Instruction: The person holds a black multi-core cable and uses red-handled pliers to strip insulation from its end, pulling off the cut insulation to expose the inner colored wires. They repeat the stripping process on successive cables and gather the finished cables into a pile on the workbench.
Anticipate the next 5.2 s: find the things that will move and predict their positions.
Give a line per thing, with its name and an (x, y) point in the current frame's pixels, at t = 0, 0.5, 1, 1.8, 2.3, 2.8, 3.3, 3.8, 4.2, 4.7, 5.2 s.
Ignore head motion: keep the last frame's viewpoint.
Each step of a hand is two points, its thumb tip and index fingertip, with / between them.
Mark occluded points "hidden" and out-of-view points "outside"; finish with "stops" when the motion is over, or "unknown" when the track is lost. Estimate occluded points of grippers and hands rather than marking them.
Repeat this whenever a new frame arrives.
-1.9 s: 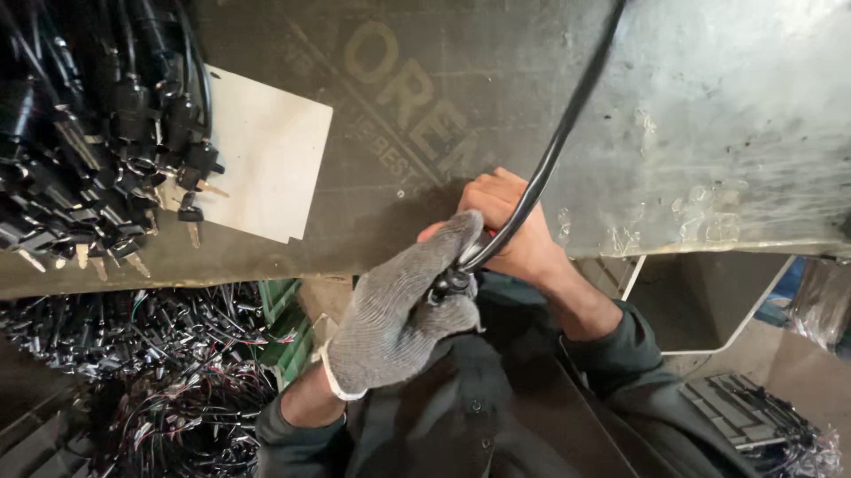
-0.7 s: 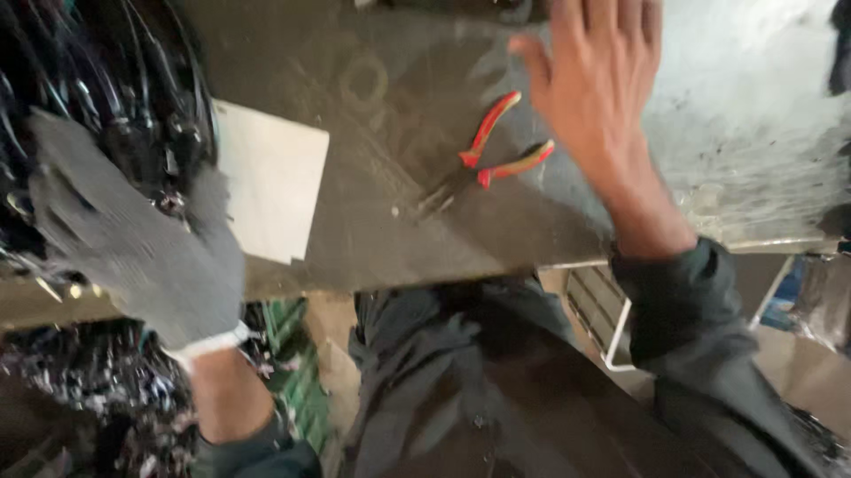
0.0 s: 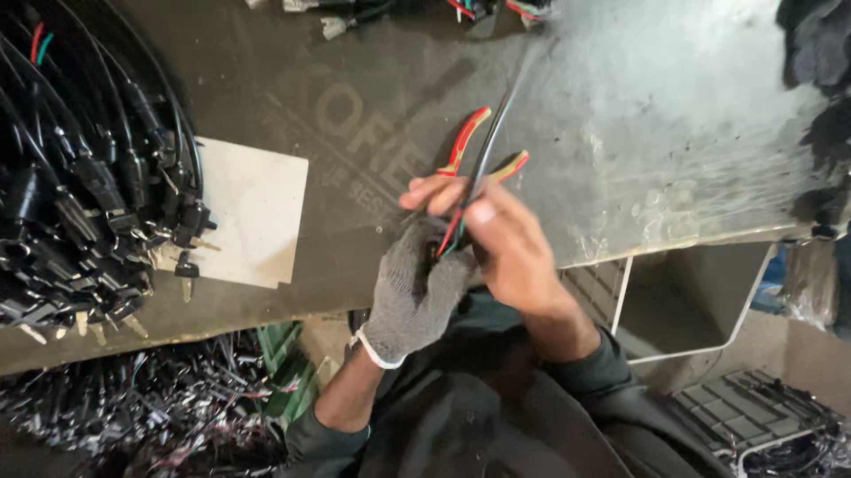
red and yellow handled pliers: (460, 169) (460, 169) (460, 169) (460, 169) (460, 169) (460, 169) (460, 169) (460, 169) (460, 169) (460, 169) (469, 230)
black cable with key switch: (484, 157) (364, 366) (393, 271) (359, 139) (254, 300) (253, 254) (317, 164) (323, 175) (401, 113) (363, 90) (486, 149)
left hand: (454, 264)/(455, 238) (401, 287)/(422, 254) (393, 278)/(403, 239) (378, 251)/(402, 234) (414, 257)/(390, 243) (411, 264)/(391, 233) (420, 253)/(402, 223) (427, 283)/(432, 245) (417, 257)/(426, 246) (360, 236)/(376, 204) (384, 264)/(407, 225)
right hand: (488, 208)/(450, 200) (427, 380)/(412, 359) (452, 295)/(465, 253) (440, 222)/(414, 186) (433, 249)/(426, 218) (421, 260)/(420, 227) (437, 247)/(431, 240) (433, 276)/(438, 273) (424, 275)/(403, 248) (443, 234)/(443, 142) (459, 231)/(452, 204)

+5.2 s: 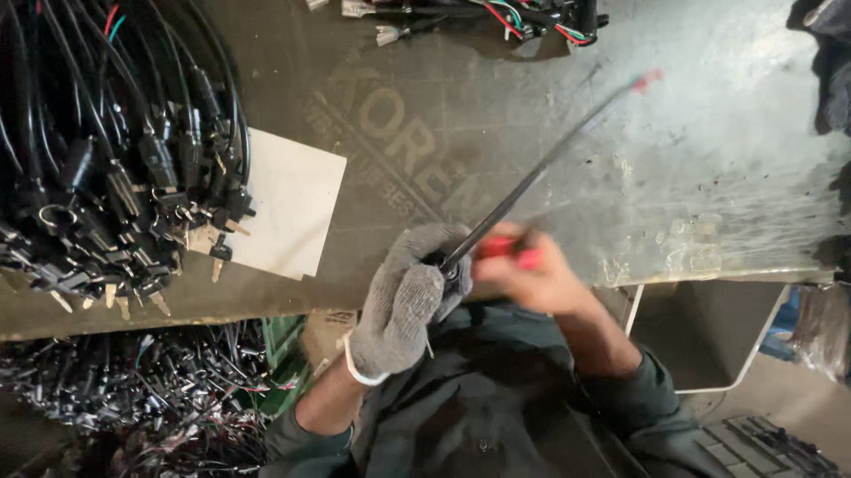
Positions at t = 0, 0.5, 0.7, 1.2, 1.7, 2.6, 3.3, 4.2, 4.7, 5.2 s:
red and yellow handled pliers: (503, 250) (473, 256) (478, 248) (481, 260) (481, 268) (491, 276) (500, 178) stops
black cable with key switch: (532, 175) (522, 198) (505, 181) (511, 153) (519, 157) (567, 214) hidden hidden hidden hidden
black cable with key switch: hidden hidden hidden hidden hidden hidden hidden (519, 190) (396, 355) (324, 271)
left hand: (426, 275)/(446, 240) (425, 280)/(423, 219) (444, 305)/(419, 225) (462, 290)/(423, 230) (437, 267)/(430, 226) (468, 309)/(457, 234) (348, 232)/(277, 177) (454, 304)/(467, 297) (431, 273)/(449, 267) (379, 273)/(361, 276)
right hand: (492, 250)/(488, 224) (442, 247)/(478, 242) (444, 248)/(478, 241) (464, 259)/(495, 250) (469, 283)/(483, 257) (447, 273)/(465, 255) (572, 31)/(582, 28) (524, 210)/(497, 217) (438, 371)/(427, 356) (458, 290)/(474, 251)

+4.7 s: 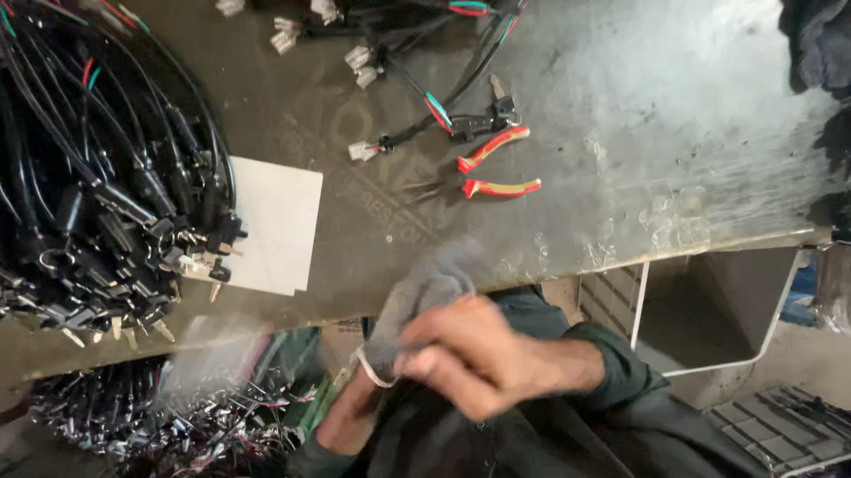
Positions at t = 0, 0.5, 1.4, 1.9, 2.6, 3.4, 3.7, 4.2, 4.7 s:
red and yellow handled pliers: (469, 177) (469, 177) (469, 177) (469, 177) (469, 177) (469, 177) (469, 177) (469, 177) (490, 242)
black cable with key switch: (386, 356) (305, 282) (347, 186) (293, 280) (307, 200) (313, 244) (298, 359) (306, 159) (464, 156)
left hand: (415, 274)/(434, 265) (358, 279)/(342, 284) (398, 249)/(409, 217) (450, 277)/(419, 250) (445, 266)/(404, 215) (453, 295)/(450, 244) (453, 329)/(458, 303) (376, 247)/(385, 218) (415, 284)/(435, 248)
right hand: (422, 367)/(412, 354) (431, 288)/(441, 249) (433, 266)/(424, 222) (459, 262)/(444, 237) (458, 264)/(447, 232) (458, 281)/(452, 272) (465, 325)/(449, 314) (431, 258)/(452, 192) (471, 251)/(457, 219)

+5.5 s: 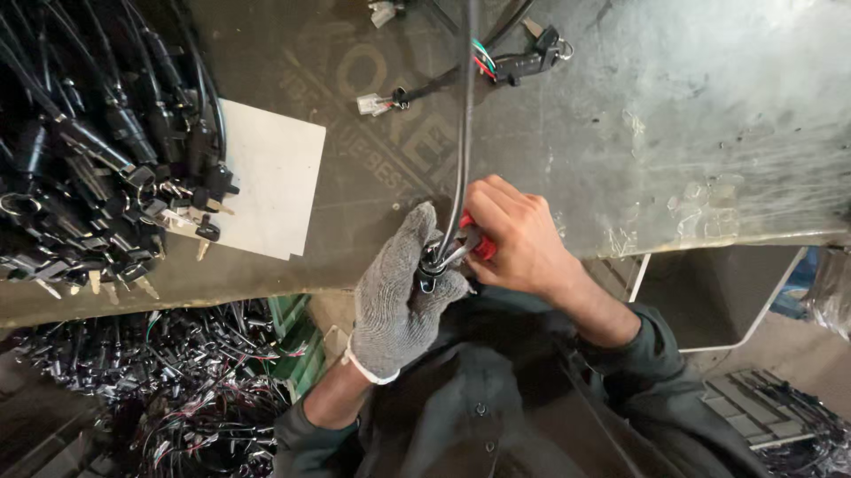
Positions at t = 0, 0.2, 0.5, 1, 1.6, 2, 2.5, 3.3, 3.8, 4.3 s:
red and yellow handled pliers: (475, 239) (481, 242) (483, 239) (459, 243) (478, 179) (491, 170) stops
black cable with key switch: (467, 119) (497, 122) (503, 117) (561, 163) (296, 135) hidden hidden hidden hidden hidden
black cable with key switch: (456, 31) (456, 31) (456, 31) (456, 31) (456, 31) outside (445, 207) (377, 301) (576, 356) (313, 149)
left hand: (462, 282)/(419, 214) (453, 274)/(419, 222) (438, 255)/(418, 214) (459, 315)/(456, 240) (334, 219)/(252, 154) (394, 217)/(348, 151) (459, 361)/(455, 334) (378, 336)/(404, 297) (534, 364)/(550, 360) (406, 234)/(413, 207)
right hand: (468, 244)/(474, 215) (462, 243)/(483, 222) (484, 245)/(491, 223) (438, 255)/(466, 235) (455, 211)/(481, 155) outside (448, 234)/(419, 236) (406, 322)/(419, 294) (843, 319)/(688, 363) (443, 230)/(409, 214)

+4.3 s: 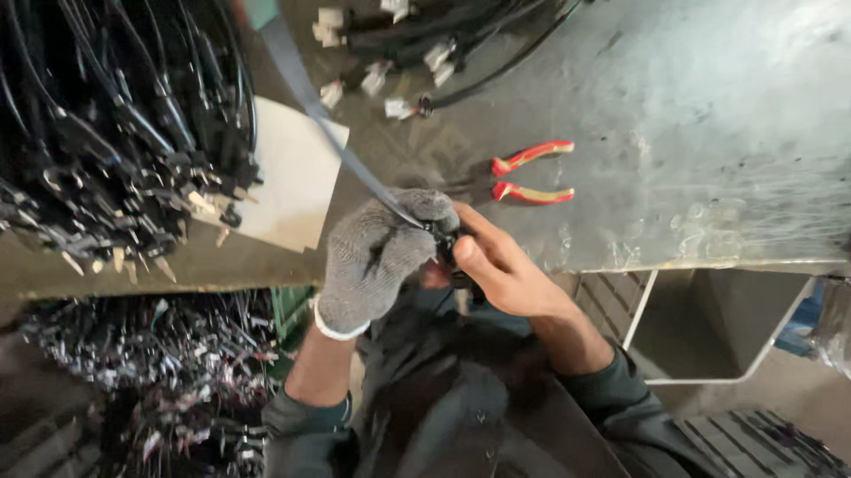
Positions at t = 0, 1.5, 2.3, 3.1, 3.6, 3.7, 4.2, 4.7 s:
red and yellow handled pliers: (501, 178) (501, 178) (501, 178) (480, 236) (482, 244) (479, 251) (491, 255) (487, 265)
black cable with key switch: (339, 149) (418, 137) (448, 107) (617, 181) (517, 123) (521, 141) (549, 152) (609, 255)
left hand: (420, 232)/(428, 208) (466, 269)/(475, 226) (449, 216)/(457, 184) (435, 268)/(440, 216) (461, 285)/(423, 213) (465, 285)/(425, 217) (447, 266)/(432, 228) (466, 330)/(474, 253)
right hand: (455, 233)/(423, 217) (472, 260)/(458, 254) (465, 239)/(475, 188) (467, 244)/(479, 219) (484, 250)/(472, 217) (474, 257)/(474, 228) (476, 264)/(487, 236) (439, 271)/(471, 252)

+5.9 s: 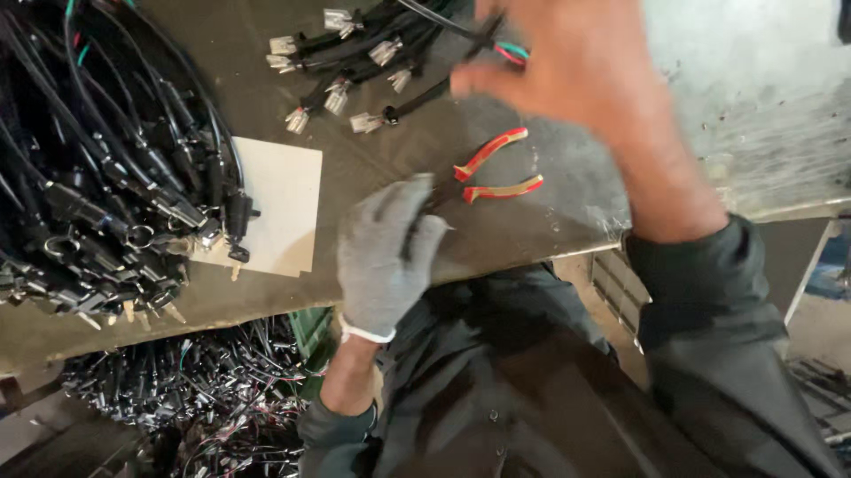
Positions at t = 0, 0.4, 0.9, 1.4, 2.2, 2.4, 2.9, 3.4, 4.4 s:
black cable with key switch: (459, 29) (435, 157) (382, 297) (313, 260) (494, 275) (341, 188) (307, 264) (290, 248) (398, 167)
left hand: (437, 222)/(424, 181) (468, 241)/(439, 190) (429, 237)/(448, 234) (311, 282)/(301, 252) (478, 294)/(497, 291) (425, 267)/(429, 242) (434, 272)/(418, 248) (247, 265)/(261, 232) (394, 227)/(424, 232)
right hand: (489, 66)/(517, 34) (480, 188)/(468, 205) (396, 325)/(380, 340) (406, 277)/(424, 228) (713, 55)/(629, 28) (428, 261)/(393, 211) (454, 283)/(430, 217) (440, 267)/(418, 230) (495, 118)/(468, 75)

